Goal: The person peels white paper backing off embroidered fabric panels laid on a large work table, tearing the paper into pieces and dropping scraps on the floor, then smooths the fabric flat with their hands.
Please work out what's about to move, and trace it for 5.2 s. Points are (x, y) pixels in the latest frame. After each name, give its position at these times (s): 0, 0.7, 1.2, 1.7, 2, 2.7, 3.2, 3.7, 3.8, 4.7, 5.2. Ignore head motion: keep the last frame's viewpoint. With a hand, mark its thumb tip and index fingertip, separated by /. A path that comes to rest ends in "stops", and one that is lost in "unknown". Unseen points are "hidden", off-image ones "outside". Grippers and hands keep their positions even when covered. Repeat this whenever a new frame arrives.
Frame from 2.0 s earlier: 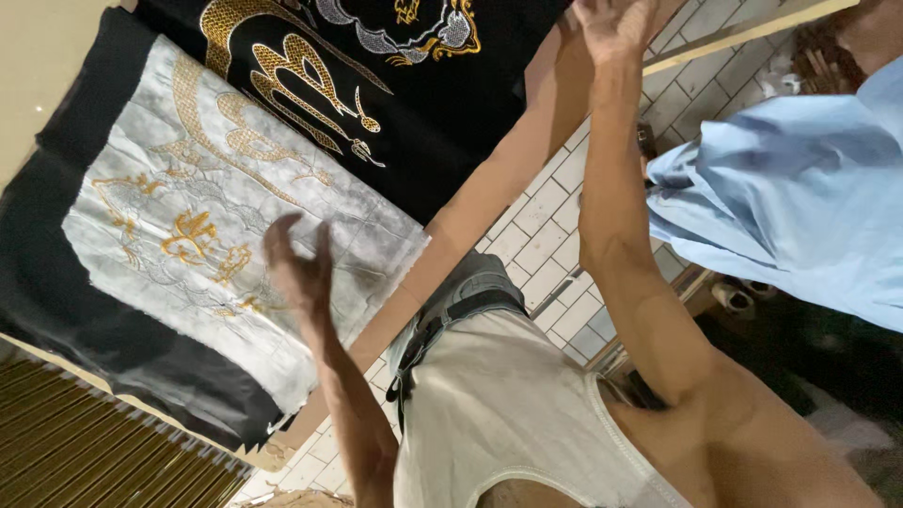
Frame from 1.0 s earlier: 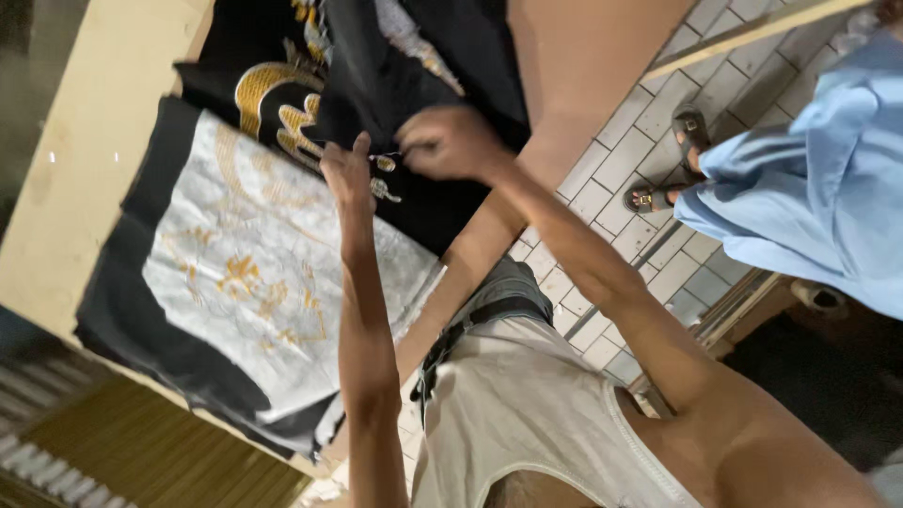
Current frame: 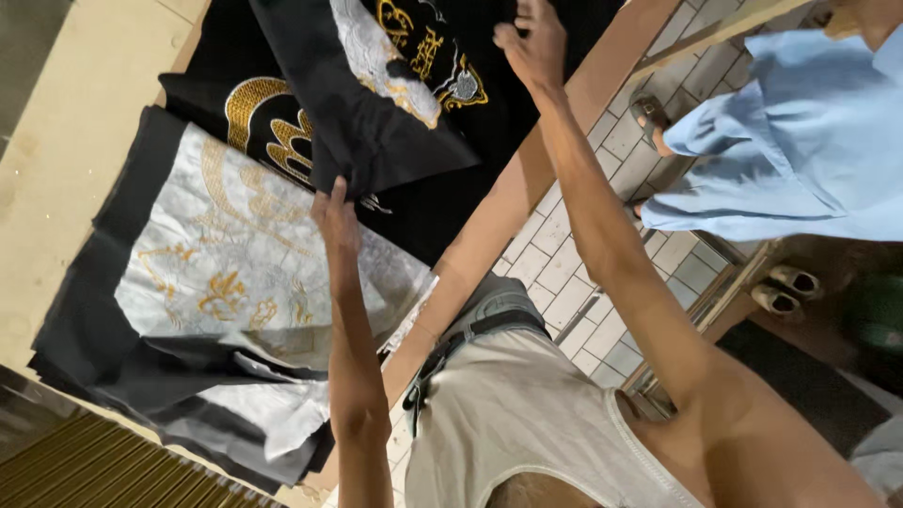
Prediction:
black fabric panel with gold and silver embroidery: (374, 92) (381, 89) (401, 51) (451, 120) stops
torn white backing paper wad: hidden hidden hidden hidden hidden (340, 361) (343, 346) (349, 310) (334, 322) (375, 256) (380, 264)
left hand: (339, 168)/(335, 150) (353, 179)/(354, 167) (462, 103)/(456, 111) (319, 325)/(282, 320) (320, 379)/(274, 396) (361, 381)/(351, 363) (354, 347)/(315, 343) (352, 351)/(303, 350) (351, 351)/(302, 349) (344, 348)/(292, 349) (361, 323)/(308, 325)
right hand: (496, 9)/outside outside (456, 109)/(461, 88) (562, 34)/(555, 41) (510, 102)/(506, 78) (383, 382)/(342, 355) (356, 344)/(346, 336) (342, 298)/(325, 289) (343, 327)/(314, 303) (348, 233)/(341, 215) (389, 319)/(367, 308)

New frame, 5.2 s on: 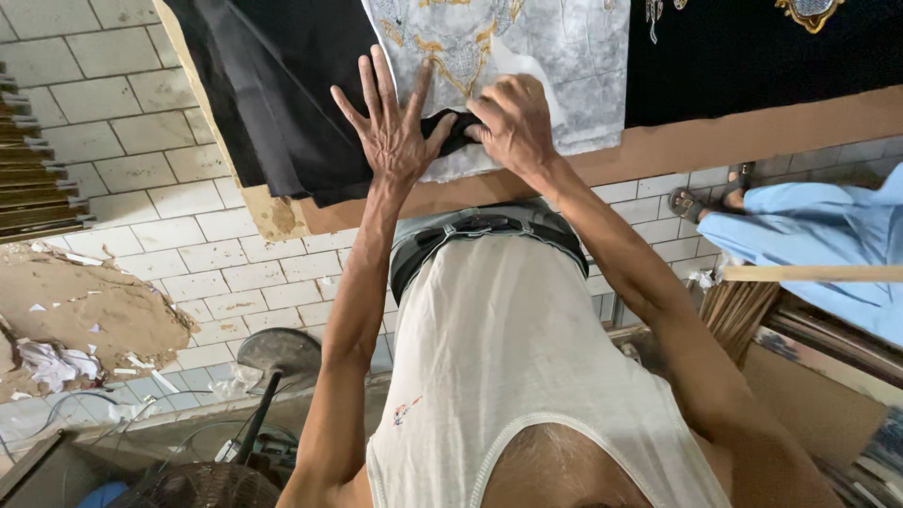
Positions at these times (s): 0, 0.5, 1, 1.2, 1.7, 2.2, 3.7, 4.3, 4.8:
torn white backing paper wad: (525, 78) (515, 74) (514, 97) (504, 98) (559, 97) (586, 93) (680, 111) (641, 222) (400, 77)
left hand: (458, 112)/(430, 55) (461, 132)/(424, 57) (463, 136)/(428, 67) (465, 137)/(459, 87) (453, 134)/(449, 90) (502, 121)/(504, 58) (502, 129)/(504, 69) (488, 124)/(483, 69) (428, 122)/(395, 65)
right hand: (468, 136)/(469, 105) (470, 116)/(471, 112) (481, 120)/(485, 103) (478, 96)/(488, 103) (550, 58)/(556, 56) (558, 64)/(574, 62) (633, 62)/(648, 74) (614, 206)/(628, 206) (426, 61)/(435, 69)

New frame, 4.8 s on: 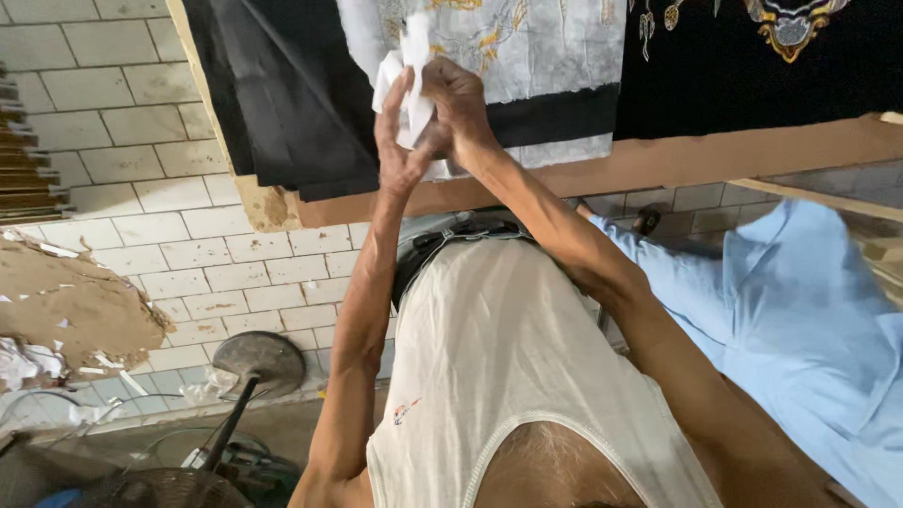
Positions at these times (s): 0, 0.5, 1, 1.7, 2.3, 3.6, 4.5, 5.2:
torn white backing paper wad: (406, 85) (352, 85) (363, 86) (360, 84) (381, 82) (381, 86) (371, 87) (417, 121)
left hand: (431, 130)/(403, 72) (407, 105)/(372, 68) (444, 139)/(382, 72) (459, 133)/(382, 68) (477, 134)/(394, 59) (450, 129)/(399, 73) (444, 129)/(392, 73) (443, 144)/(425, 97)
right hand: (433, 70)/(442, 79) (477, 119)/(463, 103) (465, 119)/(464, 110) (485, 116)/(484, 110) (485, 70)/(470, 90) (505, 88)/(511, 90) (493, 98)/(492, 100) (441, 114)/(434, 124)

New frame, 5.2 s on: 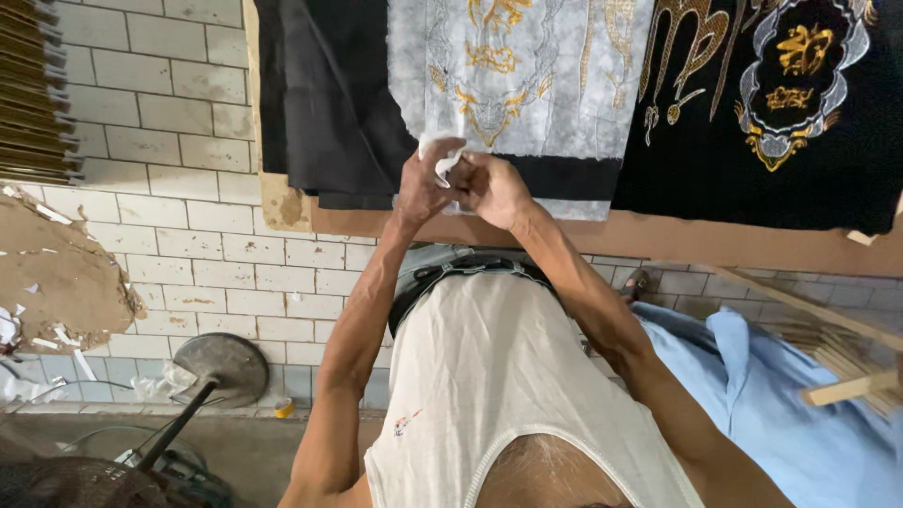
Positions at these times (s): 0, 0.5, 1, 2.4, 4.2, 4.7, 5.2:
torn white backing paper wad: (444, 158) (384, 137) (393, 152) (405, 127) (412, 29) stops
torn white backing paper strip: hidden hidden hidden (445, 31) outside outside outside
left hand: (464, 183)/(457, 139) (407, 142)/(395, 121) (454, 166)/(400, 131) (465, 150)/(411, 108) (441, 49)/outside (448, 41)/outside (466, 29)/outside
right hand: (467, 156)/(460, 163) (440, 146)/(426, 151) (431, 133)/(430, 138) (450, 61)/(446, 65) outside unknown

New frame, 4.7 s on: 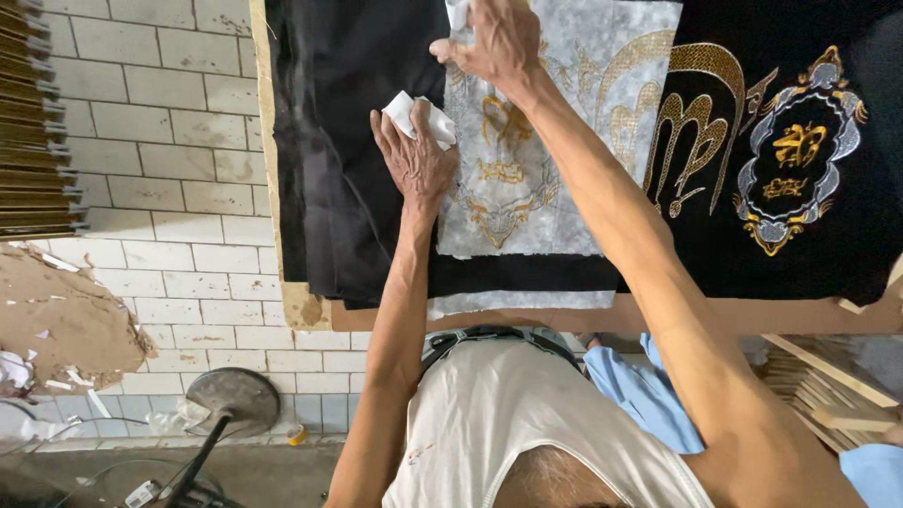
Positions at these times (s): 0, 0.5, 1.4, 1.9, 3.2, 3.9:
torn white backing paper wad: (419, 119) (419, 122) (415, 42) outside (403, 53) outside
torn white backing paper strip: (499, 38) (551, 28) (466, 21) (475, 66) outside (541, 40)
left hand: (449, 124)/(422, 87) (468, 116)/(426, 89) unknown

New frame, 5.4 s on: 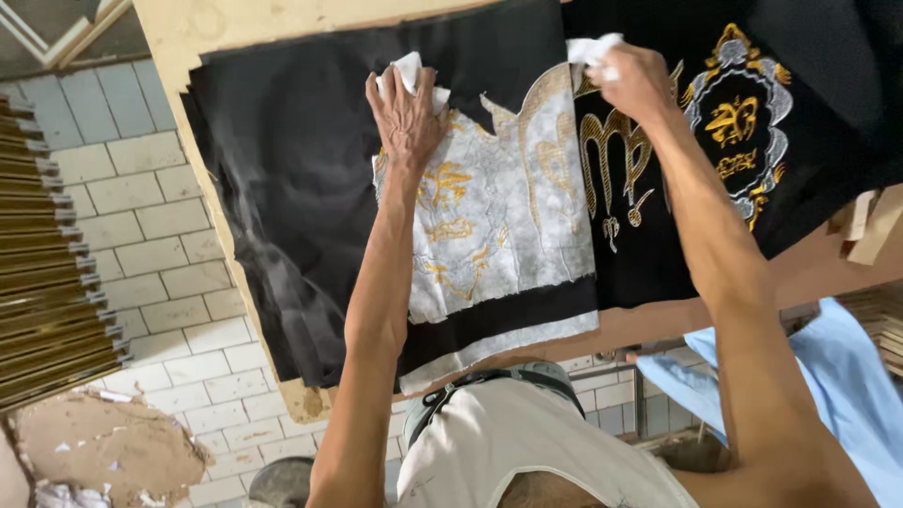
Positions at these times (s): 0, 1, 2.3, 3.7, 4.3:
torn white backing paper wad: (413, 78) (441, 126) (360, 274) (365, 261) (376, 249)
left hand: (454, 95)/(434, 50) (496, 130)/(462, 87) (397, 283)/(374, 273) (383, 247)/(373, 232) (393, 254)/(374, 226)

